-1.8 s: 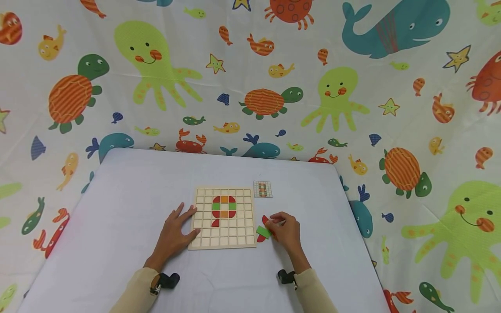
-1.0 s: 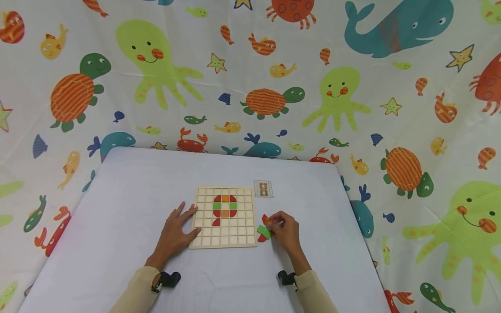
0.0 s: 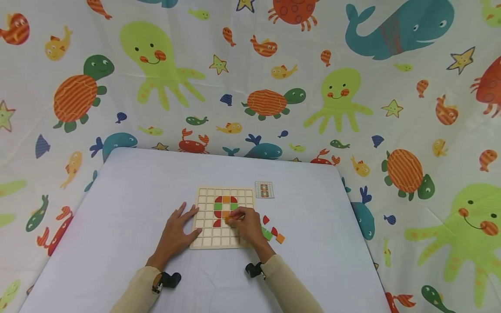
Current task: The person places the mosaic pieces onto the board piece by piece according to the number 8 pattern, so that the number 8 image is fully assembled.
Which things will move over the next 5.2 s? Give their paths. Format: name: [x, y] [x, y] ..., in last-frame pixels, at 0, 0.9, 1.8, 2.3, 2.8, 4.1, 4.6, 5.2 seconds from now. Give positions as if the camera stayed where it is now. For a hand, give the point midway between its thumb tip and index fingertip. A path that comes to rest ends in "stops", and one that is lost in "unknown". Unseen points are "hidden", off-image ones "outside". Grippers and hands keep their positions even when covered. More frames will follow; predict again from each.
red quarter-circle tile: [265, 219] [265, 219] [265, 219] [268, 221] [258, 219] [235, 222] stops
right hand: [224, 220] [222, 222] [260, 218] [264, 222] [251, 219] [230, 221] [229, 223] [248, 221]

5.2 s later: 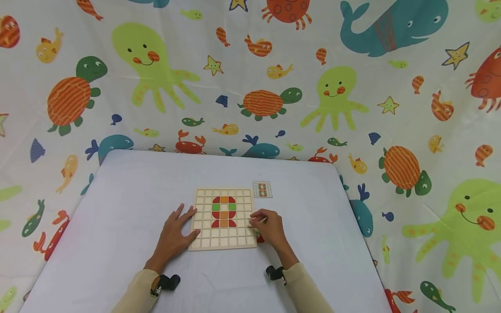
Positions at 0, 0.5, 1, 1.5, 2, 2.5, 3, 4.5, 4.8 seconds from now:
green square tile: [266, 235] [266, 235] [266, 234] [264, 232] [245, 232] [223, 231] [216, 232] stops
right hand: [246, 221] [262, 232] [263, 236] [261, 233] [242, 232] [220, 230] [212, 231] [256, 230] [252, 226]

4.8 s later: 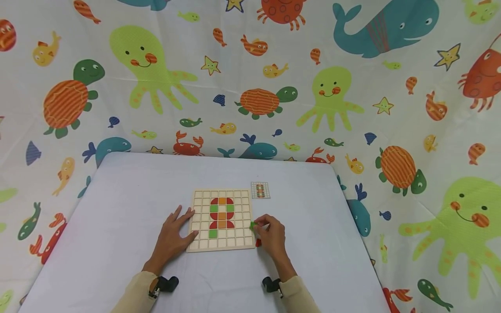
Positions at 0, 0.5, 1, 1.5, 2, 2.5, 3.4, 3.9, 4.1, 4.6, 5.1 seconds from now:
green square tile: [254, 226] [232, 231] stops
red quarter-circle tile: [258, 243] hidden hidden hidden [259, 242] [259, 240] [215, 241] stops
right hand: [250, 227] [228, 230] [226, 231] [238, 230] [254, 241] [256, 240] [211, 242] [208, 242] [211, 240] [251, 231] [277, 238]

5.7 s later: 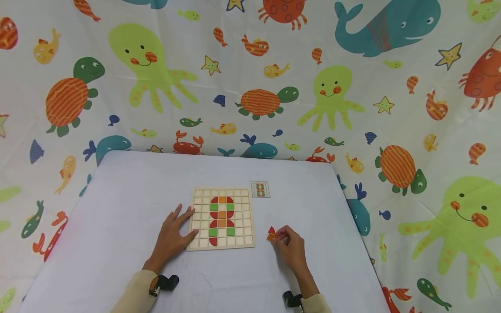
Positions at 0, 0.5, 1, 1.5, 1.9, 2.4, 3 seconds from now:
orange square tile: [272, 237] [240, 239] [229, 238] [222, 241] stops
right hand: [270, 239] [238, 240] [226, 238] [220, 240] [219, 240] [250, 230] [268, 233]

